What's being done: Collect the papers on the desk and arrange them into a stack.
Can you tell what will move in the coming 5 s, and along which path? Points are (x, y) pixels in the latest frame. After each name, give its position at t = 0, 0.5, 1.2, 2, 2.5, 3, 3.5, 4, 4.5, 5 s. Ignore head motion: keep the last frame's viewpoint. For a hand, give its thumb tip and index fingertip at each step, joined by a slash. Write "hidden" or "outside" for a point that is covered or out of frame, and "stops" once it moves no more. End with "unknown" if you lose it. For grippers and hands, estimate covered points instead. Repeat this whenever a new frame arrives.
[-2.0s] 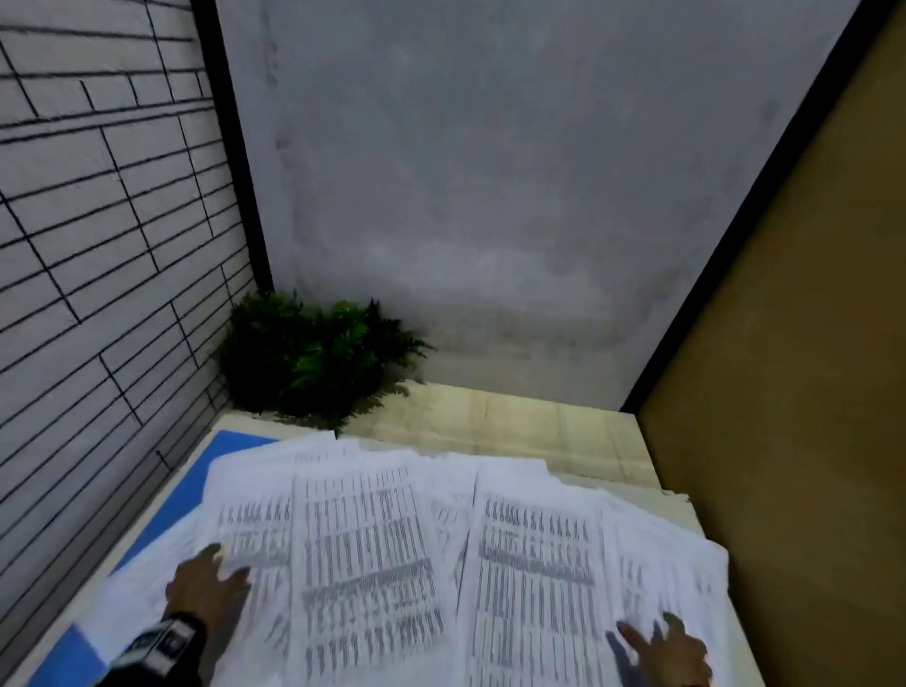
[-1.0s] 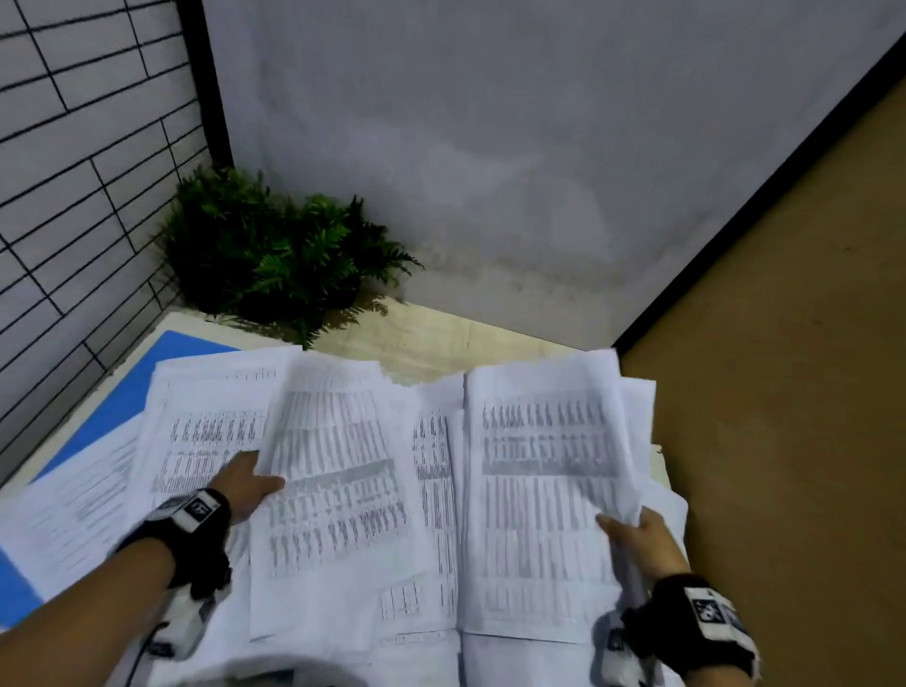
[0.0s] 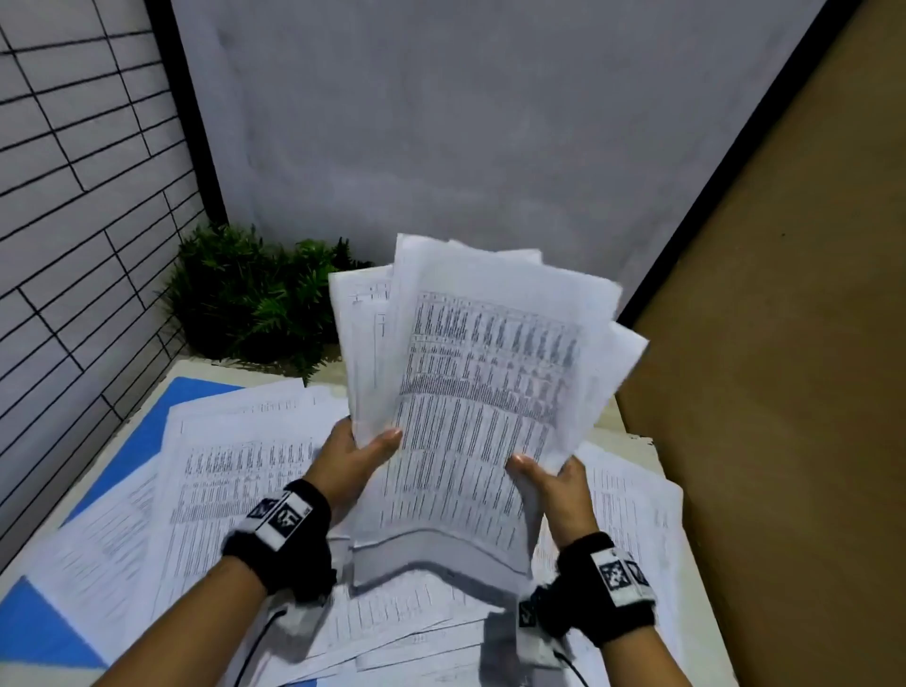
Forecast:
stack of printed papers: (474, 404) (471, 469) (446, 450) (451, 445) (443, 447) (444, 466) (392, 445) (404, 470) (420, 490) (486, 448)
few printed sheets: (633, 517) (633, 517) (633, 517) (633, 517) (633, 517) (633, 517) (607, 558) (589, 539) (727, 424) (532, 422)
left hand: (412, 432)/(402, 415) (423, 481)/(426, 424) (400, 458)/(398, 402) (384, 340)/(402, 339) (386, 386)/(385, 346) (395, 488)/(394, 437) (350, 427)/(335, 452) (361, 446)/(344, 468) (379, 455)/(363, 475) (441, 419)/(441, 408)
right hand: (513, 461)/(522, 451) (533, 469)/(538, 417) (517, 442)/(529, 416) (554, 353)/(547, 382) (498, 400)/(508, 391) (492, 464)/(499, 449) (639, 567)/(700, 591) (645, 532)/(645, 538) (791, 451)/(786, 459) (571, 452)/(570, 432)

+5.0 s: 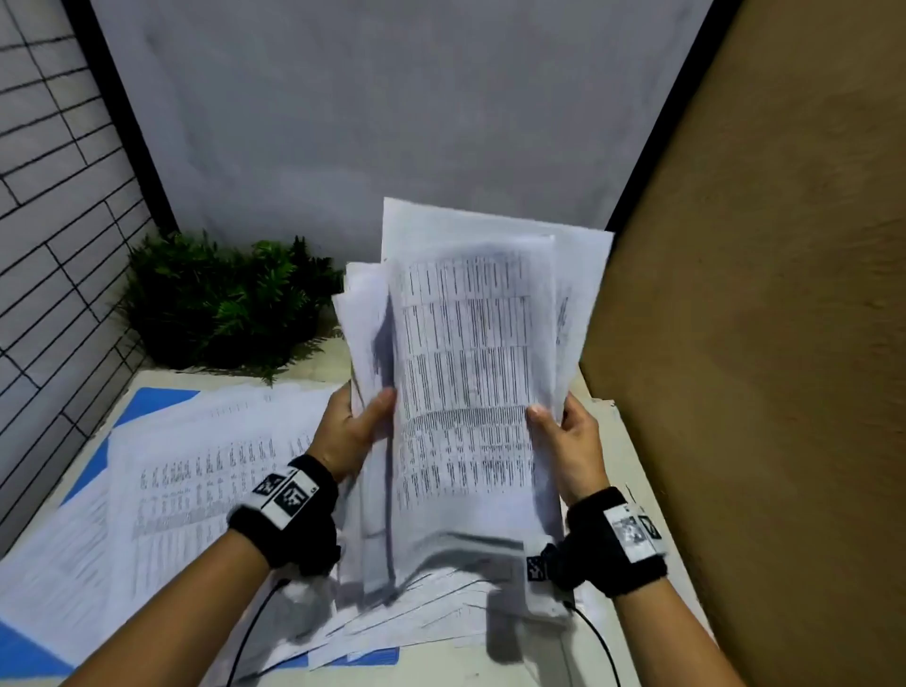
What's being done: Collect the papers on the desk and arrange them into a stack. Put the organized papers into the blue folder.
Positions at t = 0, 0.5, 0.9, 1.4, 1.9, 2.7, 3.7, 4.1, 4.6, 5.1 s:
stack of printed papers: (446, 411) (441, 423) (442, 435) (433, 437) (366, 435) (351, 466) (455, 365) (444, 429) (438, 422) (429, 433)
few printed sheets: hidden hidden hidden hidden (526, 486) (547, 443) (476, 343) hidden hidden hidden
left hand: (396, 382)/(401, 378) (384, 408)/(373, 366) (402, 436)/(392, 394) (391, 428)/(381, 386) (321, 435)/(312, 454) (304, 459)/(287, 479) (395, 401)/(381, 382) (406, 409)/(388, 374) (398, 422)/(380, 368) (401, 431)/(375, 402)
right hand: (527, 409)/(523, 389) (501, 408)/(503, 413) (488, 427)/(488, 405) (477, 405)/(492, 385) (539, 484)/(559, 469) (591, 433)/(587, 437) (497, 409)/(508, 397) (487, 413)/(503, 384) (485, 405)/(496, 384) (458, 441)/(471, 421)

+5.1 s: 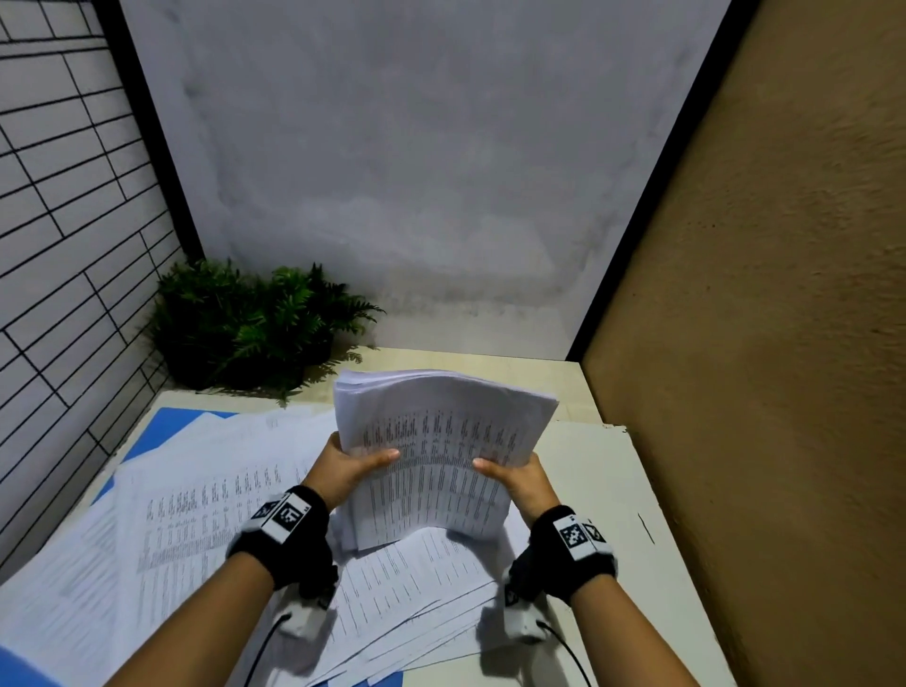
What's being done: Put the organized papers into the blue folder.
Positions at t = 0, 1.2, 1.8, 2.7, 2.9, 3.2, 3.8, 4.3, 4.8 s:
stack of printed papers: (436, 456) (459, 447) (457, 495) (421, 416) (415, 425) (416, 459) (443, 431) (476, 419) (476, 424)
few printed sheets: (191, 517) (245, 558) (200, 414) (394, 420) hidden hidden hidden hidden hidden
few printed sheets: (59, 595) (59, 595) (59, 595) (59, 595) (59, 595) (59, 595) (59, 595) (135, 530) (143, 524)
left hand: (407, 453)/(384, 425) (222, 544)/(211, 543) (167, 414)/(161, 428) (361, 419)/(343, 388) (374, 406)/(339, 362) (380, 444)/(365, 408) (260, 517)/(255, 487) (152, 559)/(84, 522) (161, 556)/(106, 539)
right hand: (465, 465)/(477, 445) (496, 450)/(506, 446) (497, 475)/(504, 476) (485, 419)/(489, 404) (472, 417)/(485, 398) (465, 439)/(476, 419) (475, 442)/(479, 444) (490, 438)/(507, 449) (500, 444)/(508, 441)

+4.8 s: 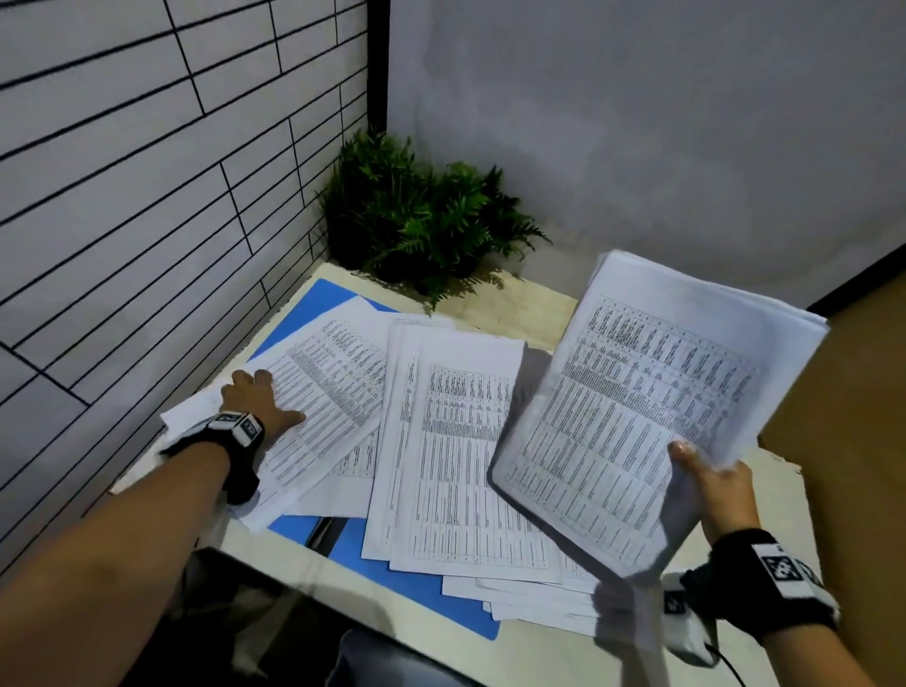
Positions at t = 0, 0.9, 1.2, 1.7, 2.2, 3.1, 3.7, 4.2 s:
stack of printed papers: (648, 411) (622, 424) (621, 423) (653, 437) (661, 448) (655, 475) (649, 455) (696, 408)
few printed sheets: (311, 397) (331, 454) (351, 464) (376, 465) (396, 469) (404, 440) (420, 293) (666, 410)
left hand: (304, 418)/(263, 385) (293, 423)/(244, 417) (329, 436)/(294, 427) (379, 431)/(338, 425) (384, 445)/(355, 443) (368, 403)/(341, 409) (363, 289)/(357, 289) (545, 349)/(537, 327)
right hand: (675, 445)/(683, 444) (652, 453)/(657, 458) (652, 456)/(659, 470) (688, 470)/(696, 469) (698, 480)/(706, 477) (688, 504)/(693, 508) (692, 477)/(691, 482) (776, 379)/(709, 384)

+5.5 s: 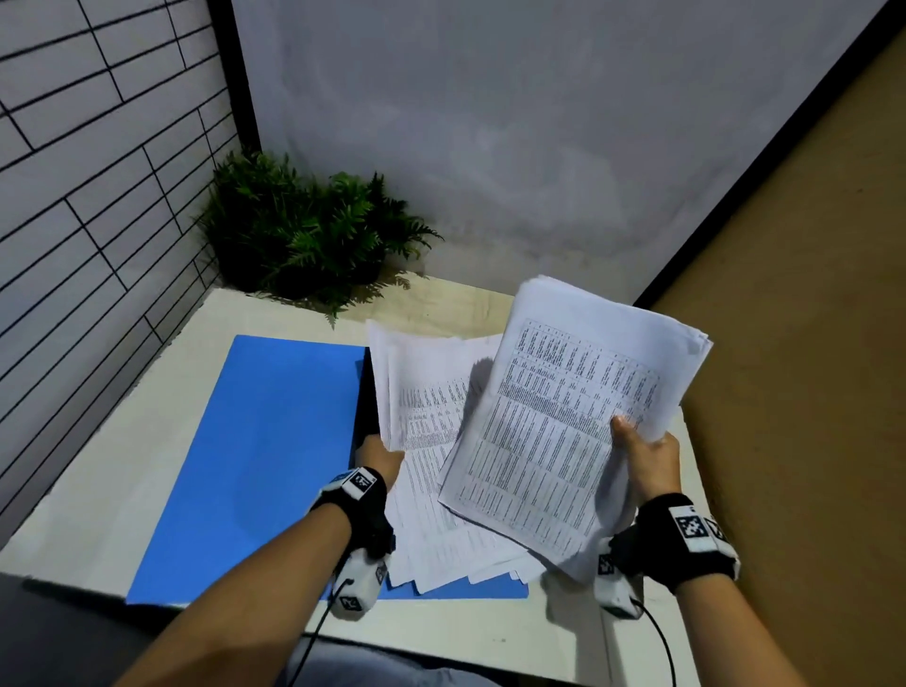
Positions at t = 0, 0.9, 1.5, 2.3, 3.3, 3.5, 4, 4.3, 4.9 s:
stack of printed papers: (566, 425) (556, 439) (592, 330) (487, 425) (384, 381) (383, 384) (392, 389) (387, 390) (422, 396)
few printed sheets: (432, 446) (366, 408) (451, 316) hidden hidden hidden hidden hidden hidden
few printed sheets: hidden hidden hidden hidden (568, 447) (552, 469) (524, 470) (560, 448) (668, 342)
left hand: (401, 450)/(385, 442) (311, 373)/(299, 387) (365, 300)/(364, 299) (464, 353)/(445, 317) (341, 376)/(332, 387) (337, 381)/(327, 395) (348, 385)/(335, 403) (342, 385)/(333, 404) (412, 386)/(409, 392)
right hand: (618, 418)/(621, 413) (607, 402)/(609, 408) (580, 334)/(572, 333) (540, 393)/(553, 381) (596, 450)/(632, 450) (551, 478)/(577, 476) (540, 472)/(562, 464) (600, 447)/(597, 441) (692, 412)/(690, 393)

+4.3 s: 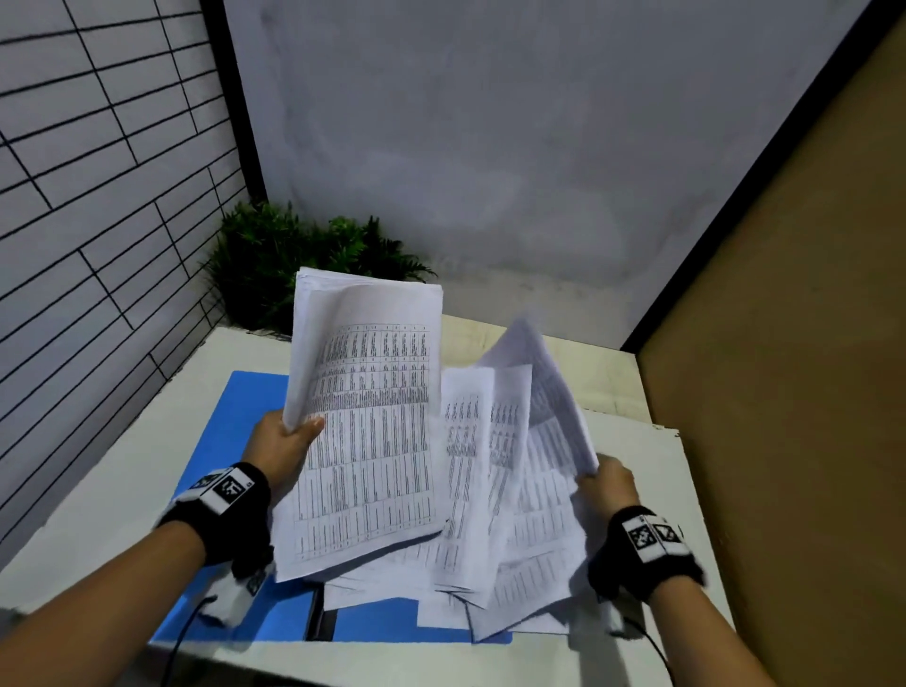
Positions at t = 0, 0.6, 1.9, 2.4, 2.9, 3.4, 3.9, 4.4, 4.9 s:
stack of printed papers: (365, 422) (397, 427) (452, 438) (344, 417) (328, 428) (354, 429) (458, 404) (466, 418) (461, 447)
few printed sheets: (545, 482) (637, 370) hidden hidden hidden hidden hidden hidden hidden
few printed sheets: hidden hidden (511, 564) (511, 564) (484, 472) (570, 372) (436, 404) hidden hidden
left hand: (322, 417)/(311, 436) (386, 417)/(385, 424) (412, 417)/(411, 375) (296, 403)/(287, 418) (281, 419)/(261, 437) (313, 413)/(300, 429) (388, 378)/(390, 396) (407, 416)/(407, 369) (425, 424)/(414, 390)
right hand: (585, 480)/(584, 474) (663, 441)/(662, 422) (503, 427)/(516, 398) (565, 497)/(590, 498) (507, 477)/(522, 475) (645, 380)/(655, 374) (537, 422)/(540, 396) (519, 419)/(536, 382) (505, 444)/(517, 408)

